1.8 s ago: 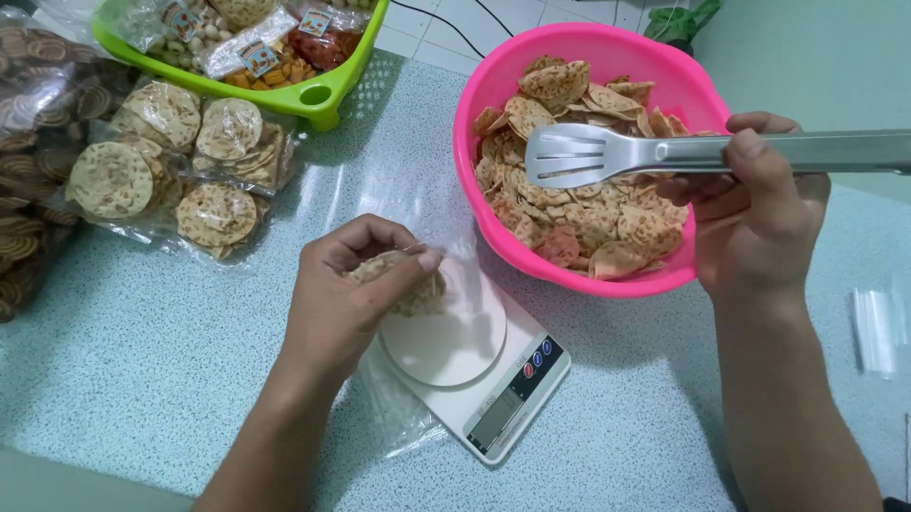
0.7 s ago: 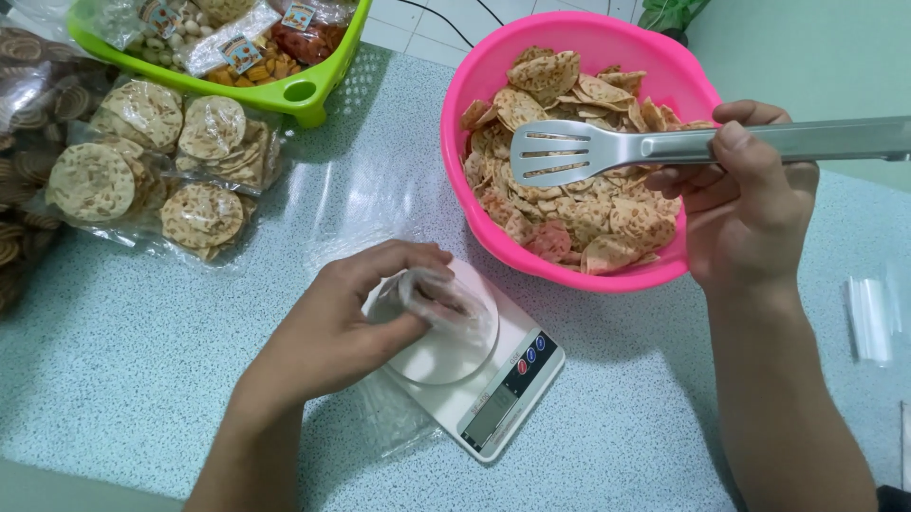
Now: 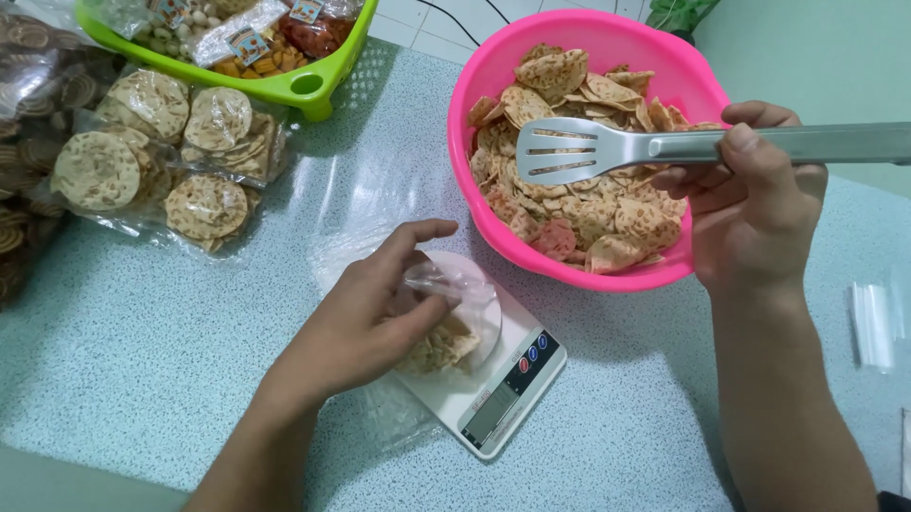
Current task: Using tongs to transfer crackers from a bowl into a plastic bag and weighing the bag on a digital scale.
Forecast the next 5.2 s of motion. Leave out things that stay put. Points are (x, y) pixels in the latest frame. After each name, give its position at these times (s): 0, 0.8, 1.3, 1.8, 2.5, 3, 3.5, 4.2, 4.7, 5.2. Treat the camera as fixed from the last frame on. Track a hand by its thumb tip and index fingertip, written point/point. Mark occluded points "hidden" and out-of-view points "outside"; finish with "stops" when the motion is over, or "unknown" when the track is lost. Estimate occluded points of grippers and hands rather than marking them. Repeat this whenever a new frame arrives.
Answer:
metal tongs: (735, 146) (719, 147) (750, 150) (727, 144) (788, 124) (763, 128) (803, 129) (709, 219) (736, 209) (726, 231)
clear plastic bag of crackers: (441, 330) (443, 320) (443, 320) (446, 319) (426, 267) (393, 251) (430, 304) (449, 322) (460, 312) (467, 295)
round cracker: hidden hidden hidden hidden hidden hidden (540, 144) (477, 288) (475, 297) (469, 308)
left hand: (450, 301)/(461, 234) (393, 226)/(380, 209) (440, 270)/(404, 237) (443, 272)/(426, 264) (383, 212)/(377, 214) (333, 184)/(393, 209) (441, 300)/(464, 267) (448, 275)/(491, 245) (438, 320)/(479, 263) (443, 263)/(483, 244)
right hand: (735, 134)/(724, 120) (737, 137)/(727, 119) (763, 147)/(798, 108) (663, 153)/(691, 108) (743, 108)/(735, 118) (705, 108)/(713, 123) (853, 116)/(806, 104) (681, 228)/(655, 200) (734, 197)/(706, 187) (713, 230)/(695, 202)

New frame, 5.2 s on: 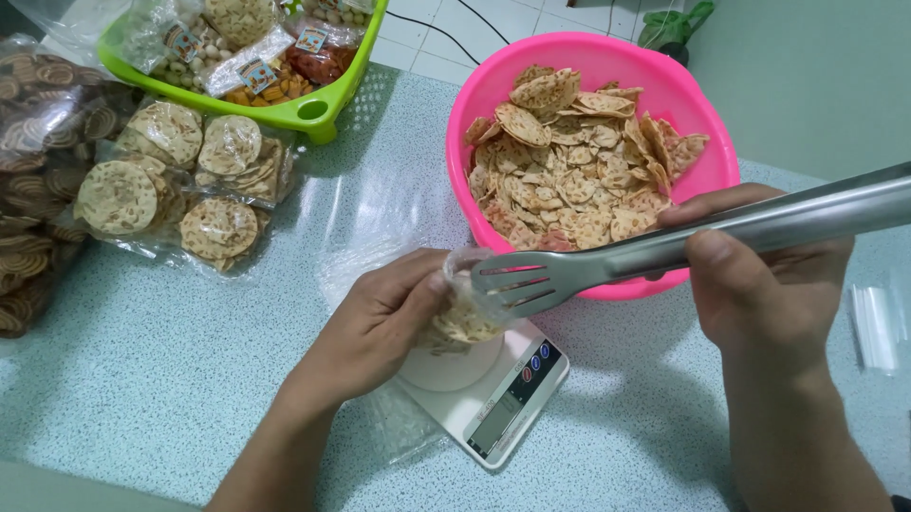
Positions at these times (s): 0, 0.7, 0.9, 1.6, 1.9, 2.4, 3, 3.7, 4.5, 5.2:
metal tongs: (712, 239) (741, 168) (715, 163) (695, 170) (695, 169) (694, 169) (694, 169) (693, 170) (686, 170) (700, 167)
clear plastic bag of crackers: (467, 306) (460, 305) (451, 324) (445, 325) (445, 325) (445, 325) (443, 366) (441, 303) (440, 305) (433, 291)
left hand: (444, 276)/(482, 257) (460, 311)/(478, 302) (461, 310)/(472, 318) (390, 242)/(396, 218) (399, 244)/(407, 230) (435, 285)/(446, 233) (458, 349)/(461, 331) (488, 388)/(460, 361) (444, 323)/(408, 342) (474, 332)/(468, 346)
right hand: (699, 238)/(681, 212) (757, 164)/(723, 139) (716, 158)/(688, 134) (697, 165)/(675, 143) (697, 166)/(674, 144) (693, 166)/(673, 142) (691, 165)/(670, 144) (690, 164)/(670, 143) (689, 164)/(670, 142) (691, 168)/(677, 144)

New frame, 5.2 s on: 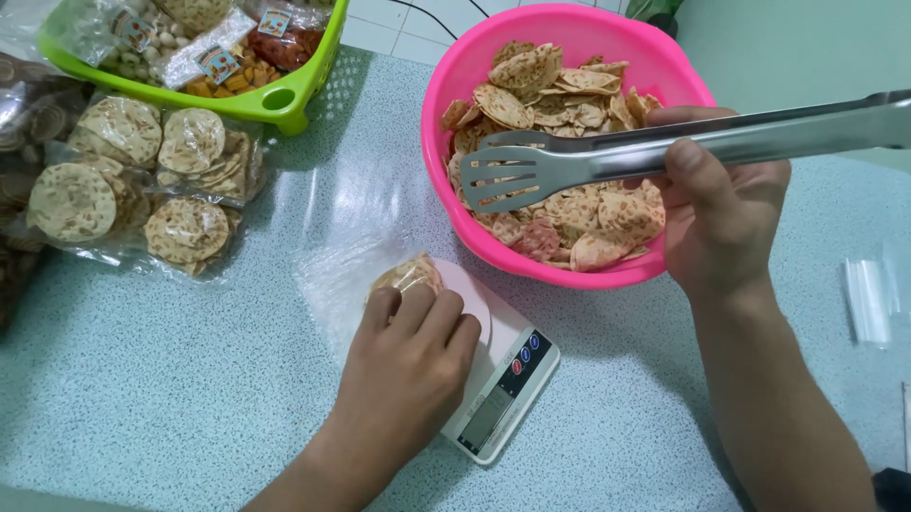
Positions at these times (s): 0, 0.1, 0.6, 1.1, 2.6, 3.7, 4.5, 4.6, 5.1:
metal tongs: (686, 146) (688, 146) (687, 144) (688, 145) (720, 125) (700, 154) (633, 199) (641, 193) (624, 195)
clear plastic bag of crackers: (413, 287) (416, 281) (401, 312) (387, 329) (417, 323) (418, 307) (360, 277) (364, 273) (366, 268)
left hand: (457, 329)/(451, 343) (445, 313)/(453, 328) (341, 300)/(338, 292) (389, 320)/(382, 309) (347, 271)/(352, 265) (375, 289)/(372, 269) (319, 229)/(323, 197) (314, 240)/(335, 211) (379, 288)/(357, 206)
right hand: (676, 148)/(662, 122) (674, 147)/(663, 125) (671, 147)/(652, 121) (672, 146)/(655, 123) (730, 119)/(709, 90) (638, 162)/(651, 120) (583, 210)/(586, 163) (586, 201)/(596, 156) (577, 206)/(587, 160)

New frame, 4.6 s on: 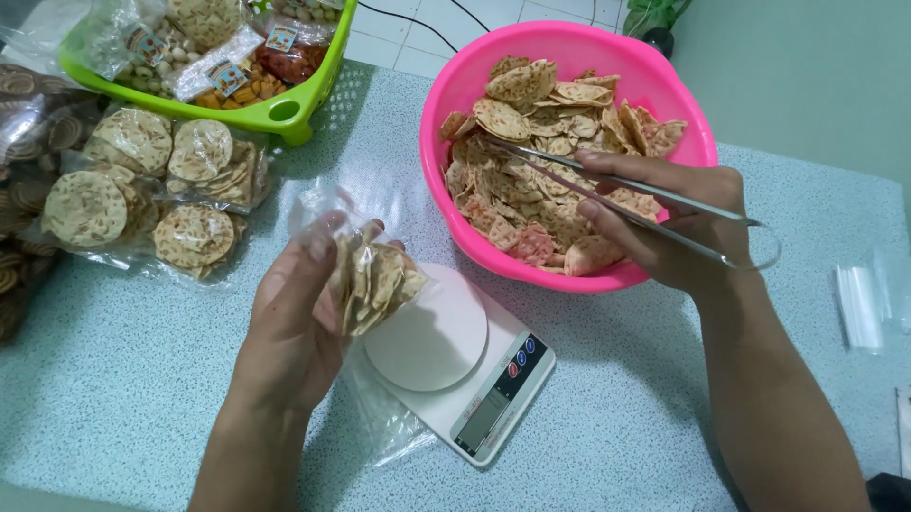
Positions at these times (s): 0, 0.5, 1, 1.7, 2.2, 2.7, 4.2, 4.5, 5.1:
metal tongs: (633, 201) (617, 203) (696, 147) (682, 150) (689, 189) (624, 254) (677, 142) (677, 143) (641, 177)
clear plastic bag of crackers: (367, 277) (370, 272) (380, 287) (383, 292) (419, 311) (428, 329) (427, 318) (427, 318) (440, 329)
round cracker: hidden hidden hidden (510, 160) (455, 252) (424, 329) hidden hidden hidden
left hand: (320, 245)/(340, 218) (381, 291)/(361, 214) (358, 262)/(385, 210) (426, 312)/(409, 264) (456, 354)/(447, 302) (471, 375)/(466, 298) (323, 403)/(393, 319) (338, 404)/(400, 324) (431, 388)/(446, 345)
right hand: (582, 209)/(590, 165) (572, 214)/(582, 169) (660, 158)/(667, 116) (638, 157)/(643, 124) (741, 189)/(686, 143) (611, 278)/(575, 226) (667, 146)/(663, 106) (665, 147)/(661, 107) (770, 88)/(798, 76)

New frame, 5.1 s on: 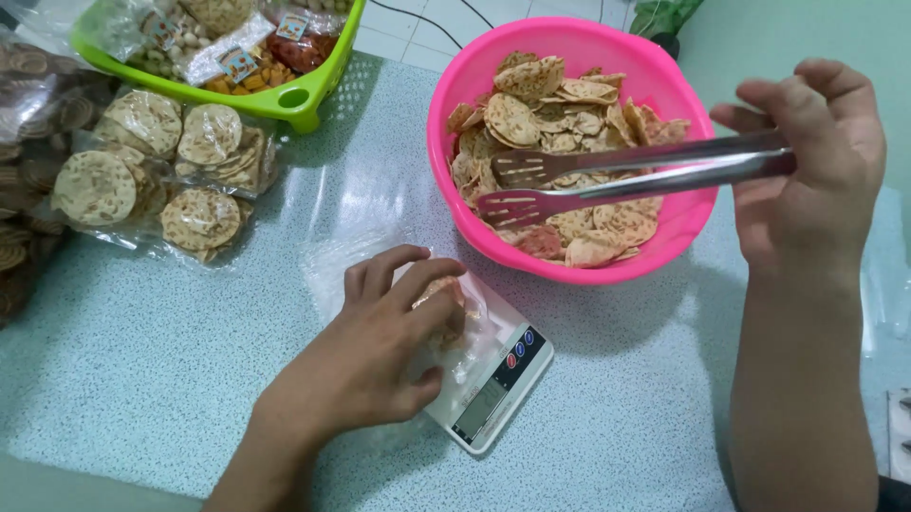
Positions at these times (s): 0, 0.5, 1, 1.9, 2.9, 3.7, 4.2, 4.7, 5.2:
clear plastic bag of crackers: (444, 316) (441, 315) (460, 347) (507, 355) (474, 369) (461, 373) (457, 385) (455, 395) (463, 415)
left hand: (434, 374)/(449, 332) (414, 292)/(453, 289) (449, 288)/(426, 288) (484, 401)/(472, 389) (513, 385)/(524, 349) (485, 345)/(492, 354) (488, 361)/(495, 369) (487, 377)/(497, 385) (500, 387)/(502, 415)
right hand: (778, 85)/(805, 75) (554, 313)/(551, 235) (500, 361)/(502, 330) (541, 306)/(507, 312) (526, 375)/(537, 354) (564, 290)/(513, 299) (572, 299)/(524, 309) (571, 321)/(533, 315) (547, 336)/(534, 325)

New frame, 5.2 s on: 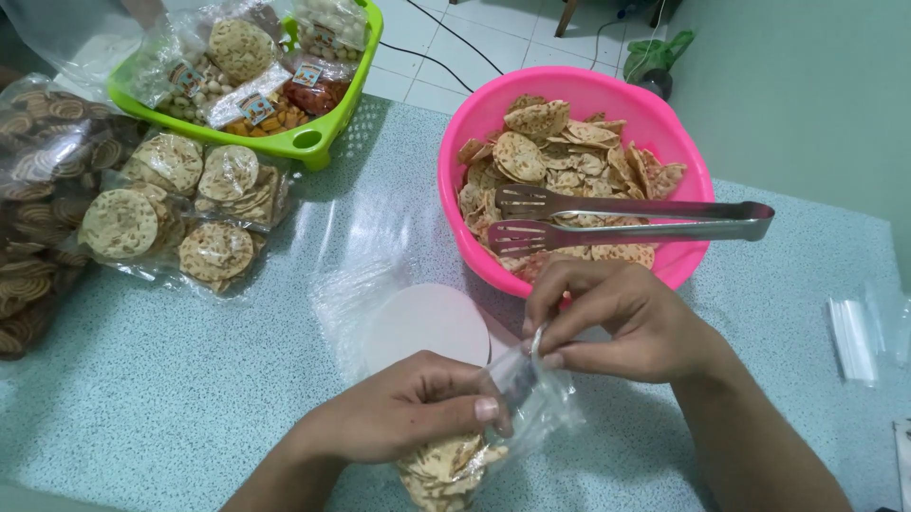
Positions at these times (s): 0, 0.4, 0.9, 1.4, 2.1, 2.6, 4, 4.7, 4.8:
clear plastic bag of crackers: (463, 441) (462, 446) (444, 422) (453, 423) (453, 425) (459, 418) (481, 398) (486, 330) (478, 318)
left hand: (498, 414)/(501, 442) (500, 422)/(514, 448) (458, 383)/(481, 416) (470, 382)/(491, 420) (467, 380)/(489, 423) (474, 366)/(493, 410) (491, 428)/(498, 389) (439, 341)/(464, 313) (439, 327)/(461, 324)
right hand: (543, 364)/(530, 354) (530, 394)/(491, 425) (572, 451)/(550, 355) (554, 372)/(534, 369) (593, 333)/(593, 305) (641, 420)/(565, 348) (682, 284)/(564, 292) (530, 308)/(515, 306) (533, 300)/(505, 291)

